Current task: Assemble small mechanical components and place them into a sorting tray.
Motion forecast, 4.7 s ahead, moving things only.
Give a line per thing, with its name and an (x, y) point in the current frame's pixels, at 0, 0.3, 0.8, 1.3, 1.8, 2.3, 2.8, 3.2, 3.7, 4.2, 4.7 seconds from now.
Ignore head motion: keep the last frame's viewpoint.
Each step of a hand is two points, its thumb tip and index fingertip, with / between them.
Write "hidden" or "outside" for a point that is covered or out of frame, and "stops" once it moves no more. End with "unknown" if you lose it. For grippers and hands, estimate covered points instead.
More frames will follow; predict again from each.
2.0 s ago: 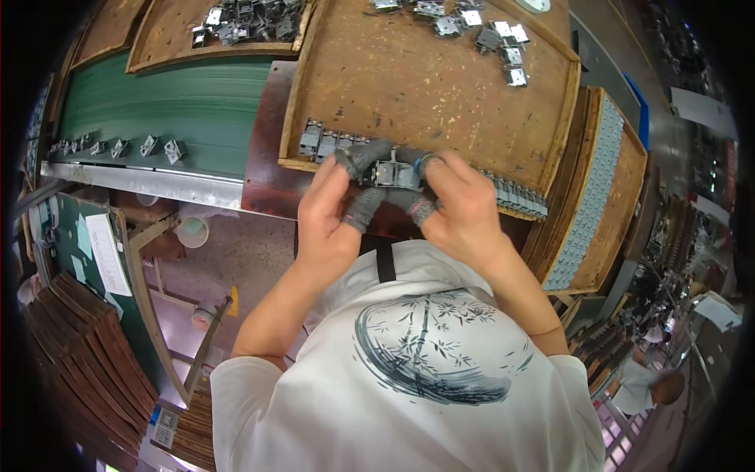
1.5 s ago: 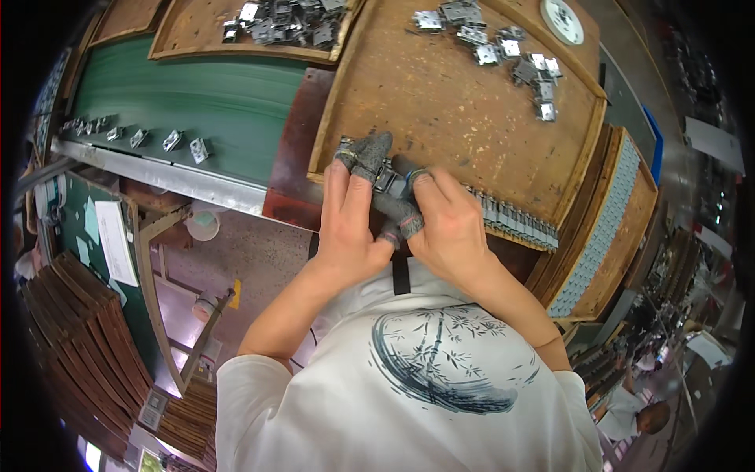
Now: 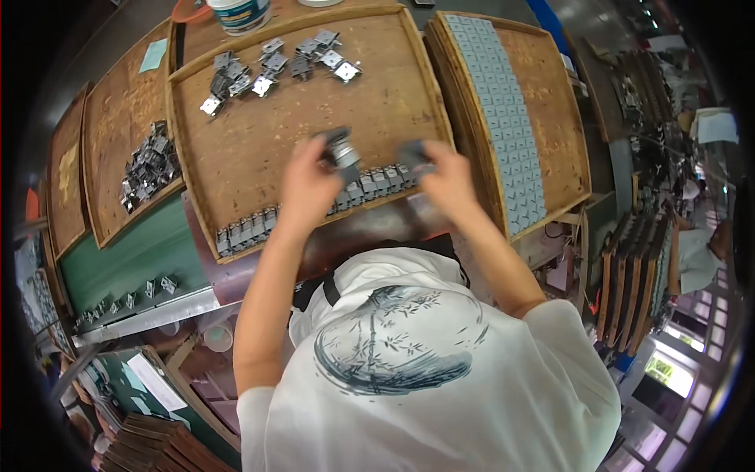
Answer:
silver metal bracket: (342, 153) (429, 119) (442, 133) stops
grey plastic block: (349, 171) (434, 128) (444, 145) (450, 139) stops
silver metal bracket: (169, 284) (169, 284) (169, 284) (169, 284) (183, 268) (251, 203) (326, 192) (324, 195) (382, 226) (422, 116) (428, 132)
grey plastic block: hidden hidden hidden hidden (469, 36) (332, 181) (346, 186) (338, 199) (394, 155) (429, 130) (433, 143)
left hand: (343, 170)/(338, 137) (421, 131)/(418, 115) (434, 148)/(427, 127) (274, 191)/(262, 167) (191, 266)/(181, 265) (270, 211)/(247, 174) (333, 208)/(322, 166) (334, 218)/(313, 170) (382, 241)/(375, 188) (406, 132)/(407, 111) (416, 146)/(416, 128)
right hand: (413, 166)/(406, 149) (533, 158)/(530, 147) (524, 57)/(518, 52) (492, 14)/(495, 8) (472, 31)/(465, 17) (344, 184)/(333, 153) (365, 190)/(360, 171) (346, 206)/(345, 183) (366, 247)/(370, 227) (524, 88)/(514, 86) (480, 27)/(487, 28)

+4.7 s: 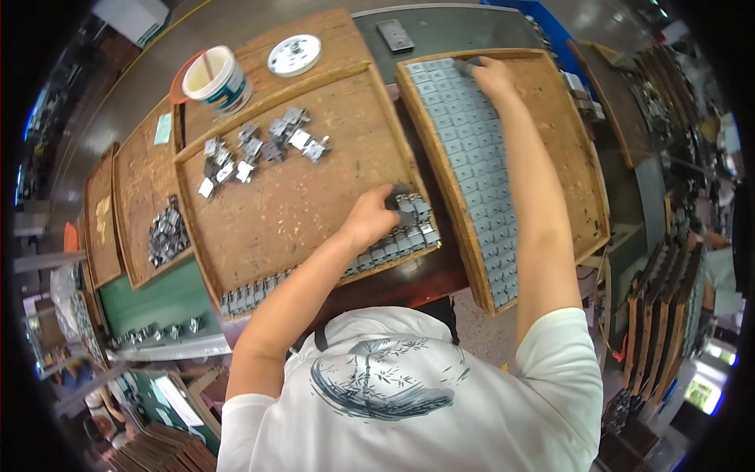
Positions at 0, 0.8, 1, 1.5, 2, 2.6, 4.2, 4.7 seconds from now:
silver metal bracket: (314, 150) (322, 164) (310, 176) (273, 216) (246, 299) (278, 279) (382, 208) (412, 200)
grey plastic block: hidden (451, 136) (419, 164) (341, 207) (275, 281) (293, 273) (389, 222) (414, 209)
left hand: (399, 215)/(402, 194) (320, 176)/(315, 162) (308, 187)/(311, 167) (295, 217)/(287, 202) (266, 301)/(250, 272) (301, 294)/(275, 252) (376, 220)/(381, 187) (372, 232)/(367, 206)
right hand: (468, 65)/(480, 63) (451, 129)/(445, 114) (418, 159)/(413, 144) (337, 215)/(335, 191) (295, 286)/(284, 272) (308, 273)/(296, 258) (501, 93)/(494, 93) (493, 66)/(497, 66)

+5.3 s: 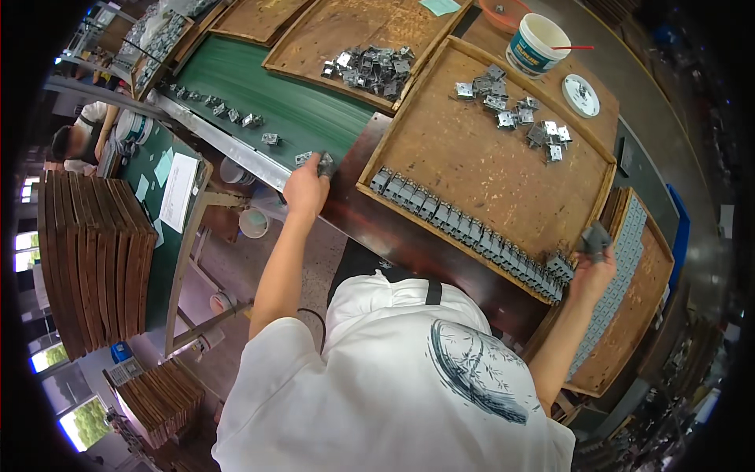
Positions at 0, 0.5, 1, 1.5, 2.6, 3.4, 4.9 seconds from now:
silver metal bracket: (324, 162) (460, 180) (524, 236) (526, 240) (537, 245) hidden hidden
grey plastic block: (595, 240) (531, 224) (527, 246) (523, 251) (529, 251) hidden hidden
silver metal bracket: (302, 158) (302, 158) (302, 158) (302, 158) (302, 158) (327, 168) (492, 244)
grey plastic block: hidden hidden hidden hidden hidden (583, 242) (492, 246)
left hand: (322, 175)/(316, 159) (446, 194)/(454, 158) (505, 245)/(520, 216) (499, 256)/(535, 214) (521, 250)/(532, 237) (335, 169)/(319, 161) (465, 264)/(488, 219)
right hand: (597, 239)/(601, 226) (524, 233)/(534, 208) (523, 261)/(540, 244) (520, 259)/(537, 249) (634, 238)/(630, 239) (580, 238)/(584, 226) (488, 256)/(495, 251)

